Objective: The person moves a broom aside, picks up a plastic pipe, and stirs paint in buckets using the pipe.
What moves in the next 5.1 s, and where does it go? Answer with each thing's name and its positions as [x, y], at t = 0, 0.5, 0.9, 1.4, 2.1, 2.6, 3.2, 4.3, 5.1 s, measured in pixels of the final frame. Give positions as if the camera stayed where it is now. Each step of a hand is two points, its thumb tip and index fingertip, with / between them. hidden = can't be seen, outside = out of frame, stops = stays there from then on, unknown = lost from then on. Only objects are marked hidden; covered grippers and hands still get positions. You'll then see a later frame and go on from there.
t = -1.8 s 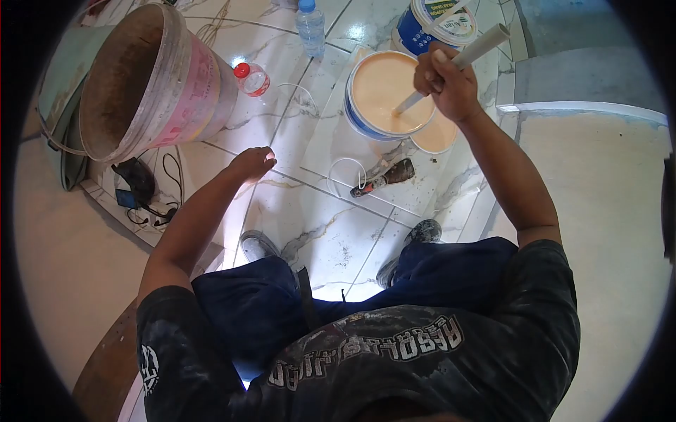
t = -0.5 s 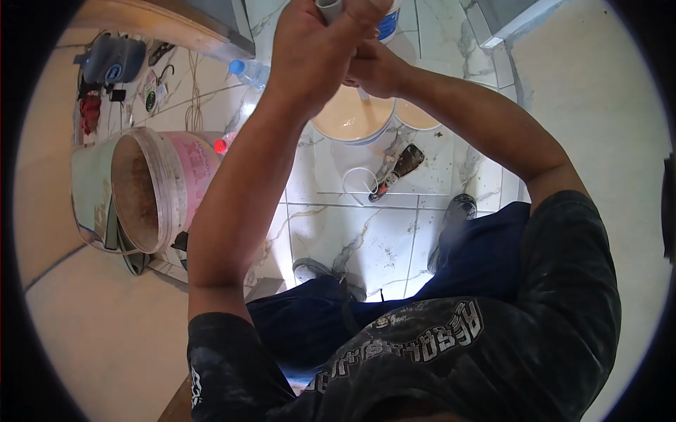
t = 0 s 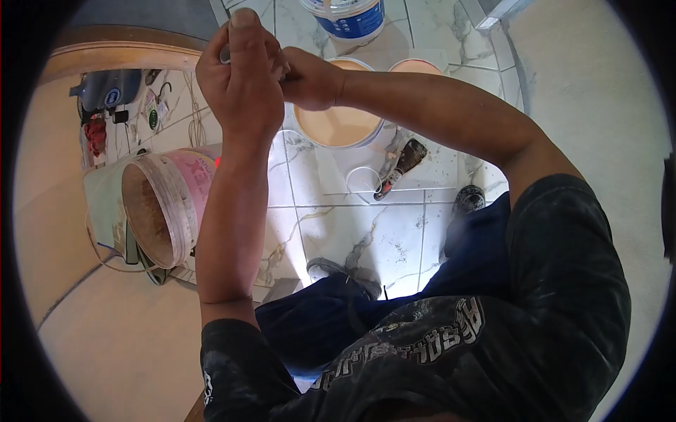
gray plastic pipe: [228, 56] [284, 63] [315, 98] [273, 122] [328, 90] [334, 68] [344, 41] [286, 61] [316, 88]
left hand: [238, 14]/[264, 56] [299, 30]/[320, 77] outside/[285, 12] [227, 13]/[250, 48] outside/[304, 4] [230, 13]/[254, 45] [332, 18]/[333, 69] [274, 52]/[293, 85] outside/[279, 8]
right hand: [263, 100]/[259, 97] [301, 120]/[291, 112] [276, 74]/[272, 74] [252, 97]/[251, 94] [298, 57]/[293, 55] [256, 88]/[248, 79] [320, 106]/[312, 83] [281, 116]/[268, 92] [282, 54]/[271, 35]

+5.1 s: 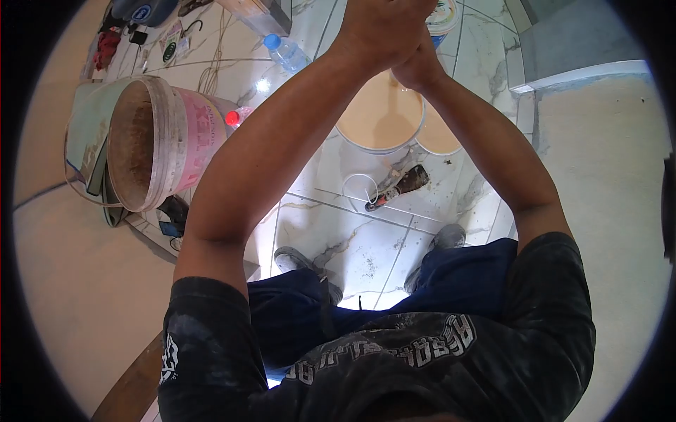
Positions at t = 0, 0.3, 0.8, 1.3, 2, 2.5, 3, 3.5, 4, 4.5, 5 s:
gray plastic pipe: [401, 84] [364, 6] [429, 34] [366, 89] [403, 63] [366, 53] [398, 61] [369, 81] [362, 57] [393, 58] [383, 79]
left hand: outside/[427, 2] outside/[380, 26] [466, 34]/[450, 57] outside/[413, 1] [293, 28]/outside [277, 169]/[292, 175] [291, 190]/[290, 189] [284, 192]/[281, 193] [280, 197]/[277, 198] [280, 194]/[277, 194] [283, 194]/[280, 193]
right hand: [373, 37]/[369, 15] [332, 56]/[323, 43] [380, 86]/[373, 60] [352, 46]/[353, 16] [372, 67]/[387, 78] [348, 34]/[365, 43] [371, 55]/[391, 70] [340, 80]/[364, 93] [339, 45]/[361, 55] [366, 54]/[386, 67] [357, 76]/[375, 90]

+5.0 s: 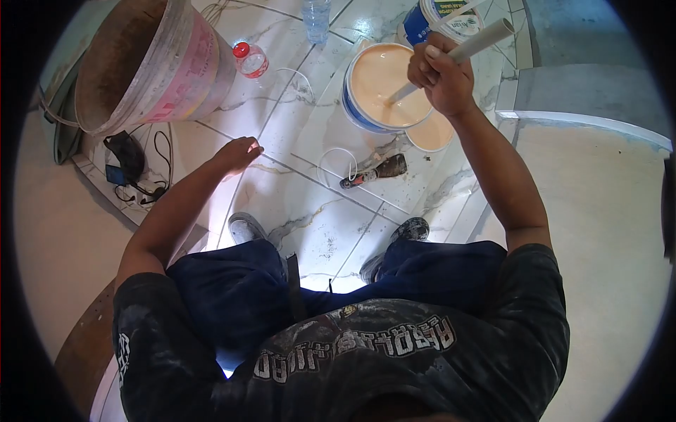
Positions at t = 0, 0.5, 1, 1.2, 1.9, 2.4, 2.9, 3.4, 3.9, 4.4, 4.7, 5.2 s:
gray plastic pipe: [450, 60] [440, 34] [462, 38] [441, 30] [441, 38] [454, 30] [457, 55] [439, 39] [465, 39] [443, 52] [463, 38] [444, 52]
right hand: [429, 48]/[436, 66] [418, 20]/[427, 38] [442, 22]/[448, 40] [424, 15]/[430, 32] [419, 25]/[429, 43] [431, 18]/[439, 37] [436, 44]/[445, 61] [415, 26]/[424, 44] [445, 25]/[454, 42] [423, 40]/[430, 58] [440, 26]/[449, 43] [424, 40]/[431, 58]

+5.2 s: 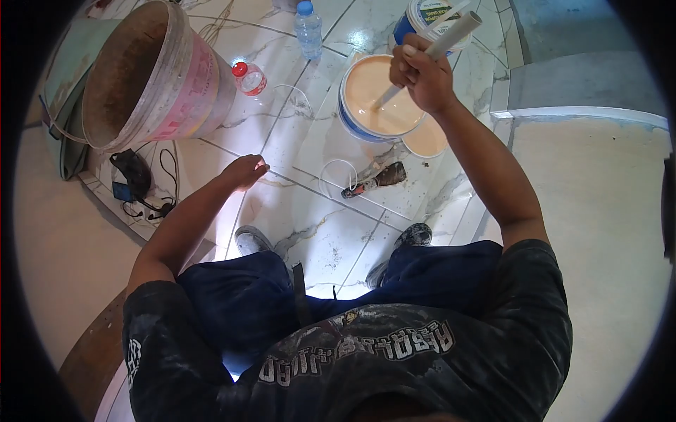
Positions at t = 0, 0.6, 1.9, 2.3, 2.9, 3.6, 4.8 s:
gray plastic pipe: [427, 59] [420, 43] [448, 43] [416, 42] [437, 32] [447, 47] [419, 33]
right hand: [406, 49]/[415, 66] [397, 34]/[407, 51] [429, 27]/[434, 43] [394, 31]/[403, 48] [419, 18]/[425, 34] [429, 33]/[434, 49] [400, 18]/[405, 35]

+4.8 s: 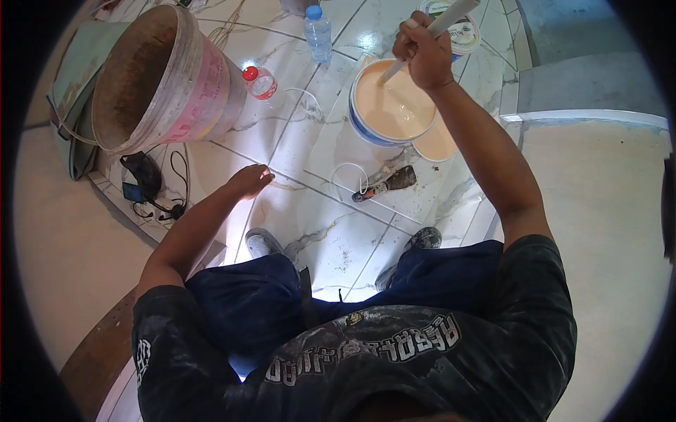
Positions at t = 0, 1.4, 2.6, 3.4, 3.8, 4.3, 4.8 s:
gray plastic pipe: [428, 38] [456, 47] [424, 40] [428, 38] [448, 60] [417, 57] [451, 59]
paint scraper: [386, 184] [386, 184] [386, 184] [386, 184] [386, 184] [386, 184] [380, 198]
white plastic loop: [349, 181] [349, 181] [349, 181] [349, 181] [349, 181] [349, 181] [335, 192]
left hand: [274, 177]/[267, 177] [274, 175]/[268, 175] [273, 177]/[266, 177] [272, 179]/[266, 179] [277, 171]/[271, 171] [332, 192]/[335, 174] [358, 204]/[361, 197]
right hand: [409, 23]/[414, 40] [442, 32]/[445, 48] [403, 26]/[409, 42] [409, 24]/[415, 41] [430, 47]/[433, 64] [405, 32]/[417, 51] [442, 39]/[444, 51]

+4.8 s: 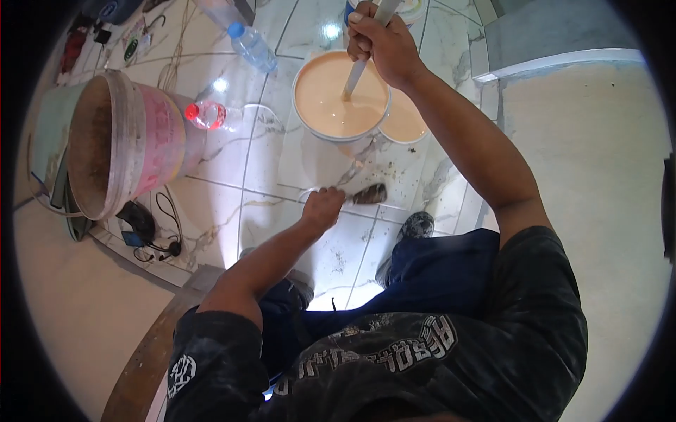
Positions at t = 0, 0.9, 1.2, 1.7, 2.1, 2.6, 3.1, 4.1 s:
gray plastic pipe: [372, 37] [331, 32] [295, 35] [284, 32] [288, 36] [287, 35] [288, 42] [299, 53]
paint scraper: [355, 196] [316, 217] stops
white plastic loop: [311, 198] [275, 211] stops
blue Avitex bucket of orange paint: [396, 11] [396, 11] [382, 10] [458, 20] [480, 148] [469, 169] [462, 166] [462, 166]
white printed bucket lid: [408, 3] [408, 3] outside [485, 12] [500, 147] [490, 170] stops
left hand: [336, 206]/[337, 198] [340, 17]/[338, 10] [322, 31]/[314, 32] [316, 46]/[306, 46] [311, 40]/[309, 42] [309, 34]/[306, 34] [305, 34]/[304, 31] [308, 34]/[310, 32]
right hand: [355, 17]/[362, 30] [367, 39]/[364, 20] outside outside [534, 139]/[525, 125] [514, 176]/[510, 165] [465, 175]/[491, 153] [475, 176]/[475, 156]

